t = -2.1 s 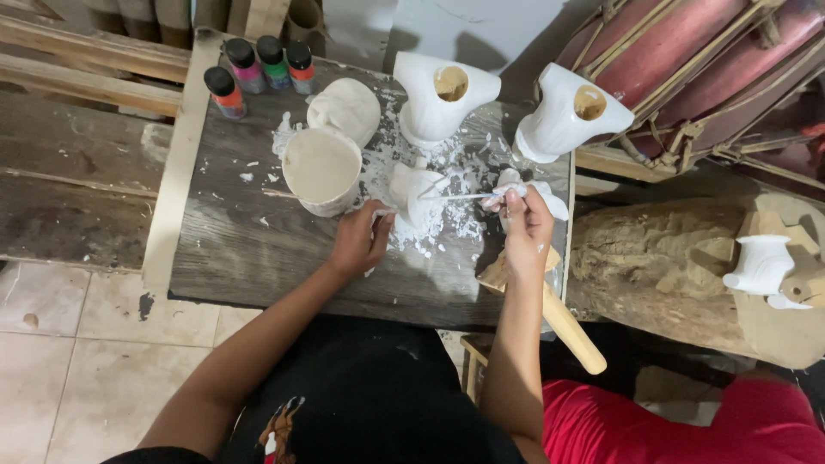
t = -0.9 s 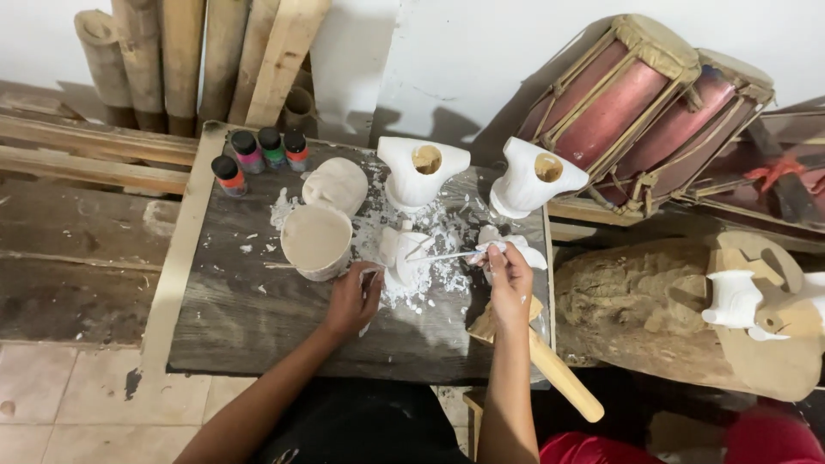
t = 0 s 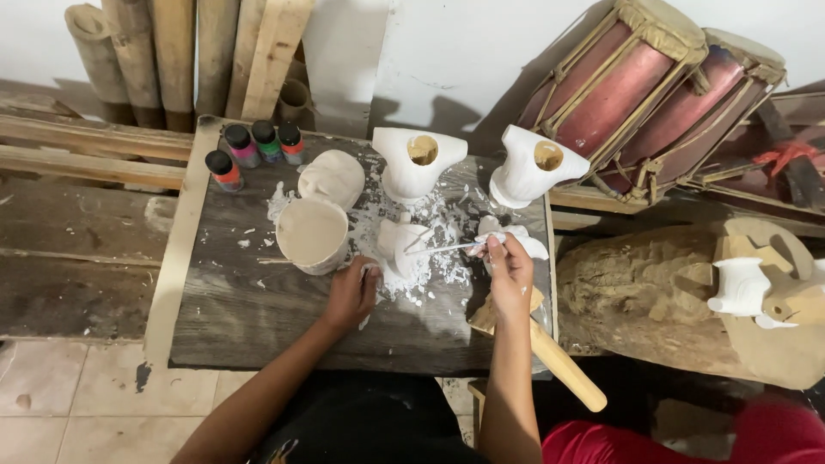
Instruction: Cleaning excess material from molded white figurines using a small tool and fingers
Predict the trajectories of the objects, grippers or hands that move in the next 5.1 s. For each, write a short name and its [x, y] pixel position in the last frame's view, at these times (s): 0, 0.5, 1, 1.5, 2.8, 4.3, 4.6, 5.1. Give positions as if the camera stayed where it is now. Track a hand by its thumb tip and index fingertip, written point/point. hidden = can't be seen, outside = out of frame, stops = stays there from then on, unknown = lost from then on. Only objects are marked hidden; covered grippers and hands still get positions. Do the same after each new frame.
small white-coated scraping stick: [370, 267] [372, 270] [369, 268] [368, 266] [372, 272] [375, 279] stops
left hand: [372, 267]/[376, 272] [379, 270]/[379, 275] [376, 269]/[377, 273] [374, 270]/[374, 270] [376, 271]/[378, 282] [383, 273]/[386, 273] stops

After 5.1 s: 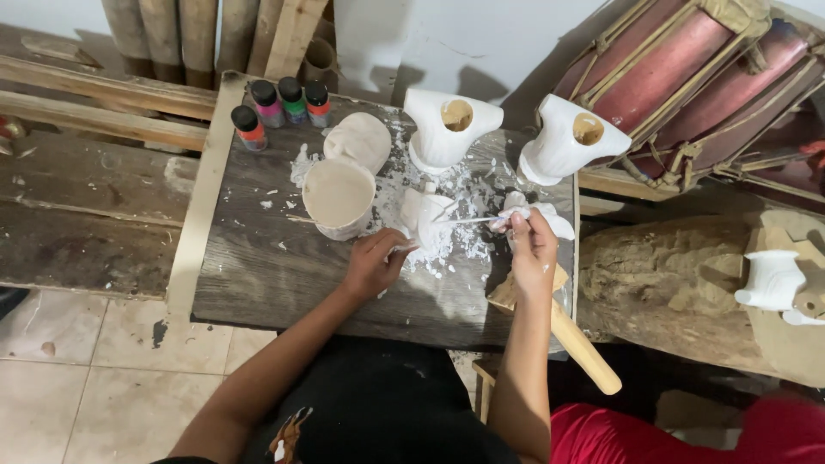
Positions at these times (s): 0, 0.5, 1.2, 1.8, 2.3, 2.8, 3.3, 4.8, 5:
long thin white-coated sculpting tool: [477, 219] [482, 216] [481, 214] [482, 216] [431, 197] [358, 183] [358, 180] [375, 204] [374, 203]
small white-coated scraping stick: [404, 249] [405, 246] [412, 249] [400, 232] [398, 241] [400, 252] [400, 254] hidden hidden
left hand: [414, 241]/[408, 248] [412, 242]/[414, 239] [419, 245]/[407, 251] [404, 238]/[406, 246] [409, 246]/[397, 259] stops
right hand: [518, 211]/[505, 217] [522, 212]/[511, 220] [524, 214]/[512, 222] [526, 210]/[513, 218] [486, 199]/[472, 196] [358, 189]/[362, 192] [356, 183]/[370, 193] [388, 204]/[395, 223] [384, 206]/[391, 222]

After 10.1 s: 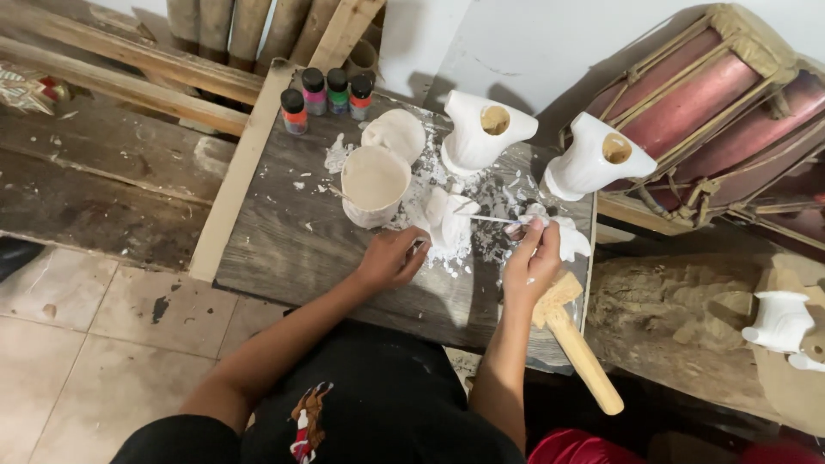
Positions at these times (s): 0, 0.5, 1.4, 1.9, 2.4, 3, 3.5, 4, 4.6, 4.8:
long thin white-coated sculpting tool: [495, 219] [496, 221] [496, 220] [493, 221] [494, 221] [502, 220] [497, 228] [497, 239] [501, 225] [495, 236]
right hand: [542, 221]/[526, 233] [543, 224]/[526, 231] [540, 225]/[524, 231] [539, 227]/[524, 234] [542, 225]/[525, 232] [542, 223]/[526, 229] [537, 237]/[520, 244] [538, 246]/[522, 252] [538, 238]/[520, 244] [531, 245]/[515, 253]

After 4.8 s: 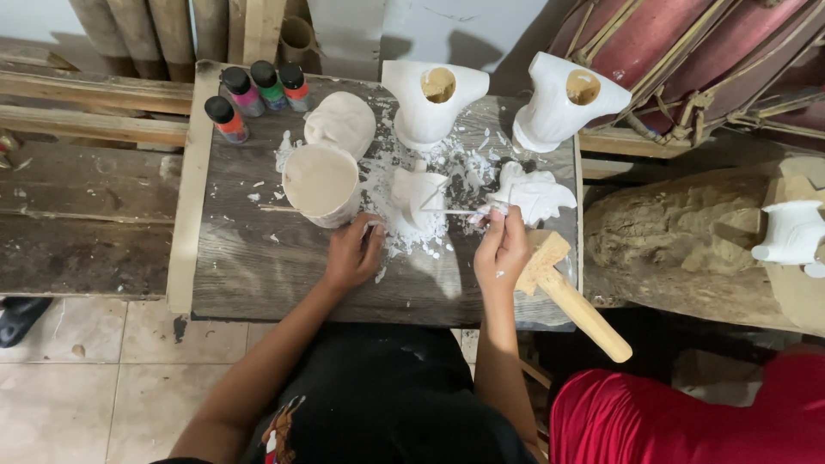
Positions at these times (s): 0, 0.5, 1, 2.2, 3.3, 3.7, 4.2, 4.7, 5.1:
long thin white-coated sculpting tool: [463, 211] [465, 214] [471, 200] [465, 214] [465, 193] [463, 205] [459, 195] [464, 208] [460, 199]

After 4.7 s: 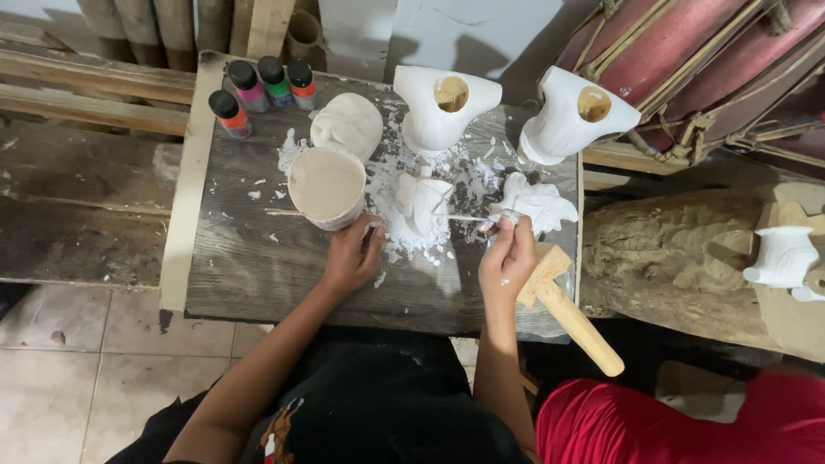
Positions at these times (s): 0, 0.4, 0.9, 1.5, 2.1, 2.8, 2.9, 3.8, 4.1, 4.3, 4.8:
long thin white-coated sculpting tool: [469, 218] [466, 209] [472, 221] [452, 205] [454, 193] [472, 215] [471, 216] [469, 222] [466, 205] [418, 196] [457, 193]
right hand: [515, 224]/[498, 234] [511, 215]/[493, 224] [518, 228]/[500, 236] [496, 207]/[477, 215] [497, 201]/[481, 212] [517, 228]/[498, 235] [516, 230]/[498, 237] [514, 233]/[496, 240] [524, 223]/[501, 229] [483, 214]/[467, 212] [481, 193]/[464, 202]

